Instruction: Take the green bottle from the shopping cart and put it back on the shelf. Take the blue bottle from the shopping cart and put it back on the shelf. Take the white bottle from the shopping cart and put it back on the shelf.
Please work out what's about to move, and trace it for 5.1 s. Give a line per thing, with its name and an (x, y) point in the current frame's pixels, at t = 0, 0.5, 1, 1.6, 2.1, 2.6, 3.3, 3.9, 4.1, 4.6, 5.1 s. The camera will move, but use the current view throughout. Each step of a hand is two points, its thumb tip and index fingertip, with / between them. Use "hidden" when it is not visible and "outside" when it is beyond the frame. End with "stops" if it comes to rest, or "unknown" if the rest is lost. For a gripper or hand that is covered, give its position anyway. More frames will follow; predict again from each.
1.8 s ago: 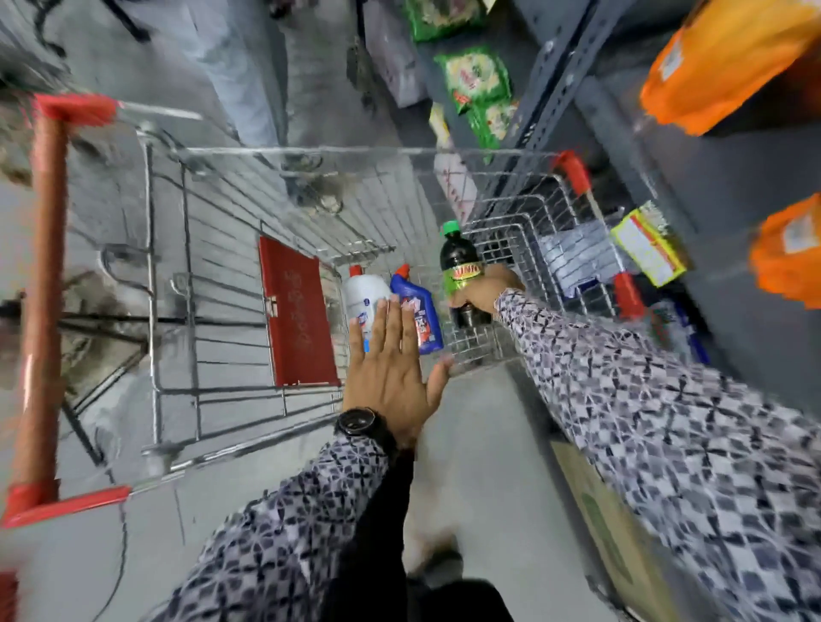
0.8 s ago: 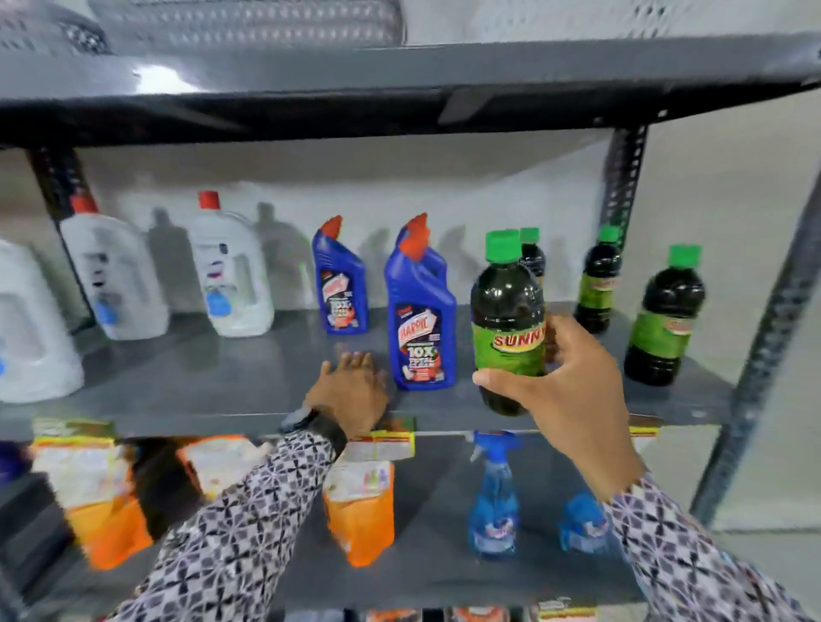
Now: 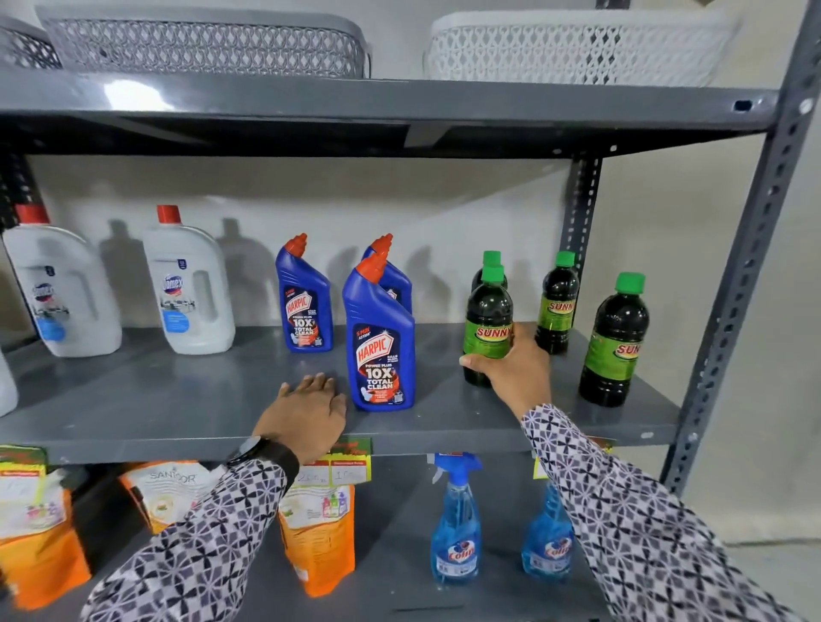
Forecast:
blue Harpic bottle with red cap: outside outside outside outside outside (183, 521) (308, 333) (265, 325) (263, 323) (233, 319) (233, 319)
left hand: (338, 395)/(330, 377) (213, 534)/(189, 472) outside outside outside (132, 607)/(152, 542) (258, 378)/(275, 320) (243, 354)/(245, 321) (243, 353)/(246, 322) outside outside
right hand: (461, 360)/(493, 338) (323, 488)/(320, 445) outside outside outside (217, 577)/(210, 543) (333, 392)/(339, 345) (271, 352)/(286, 335) (267, 354)/(286, 333) outside outside

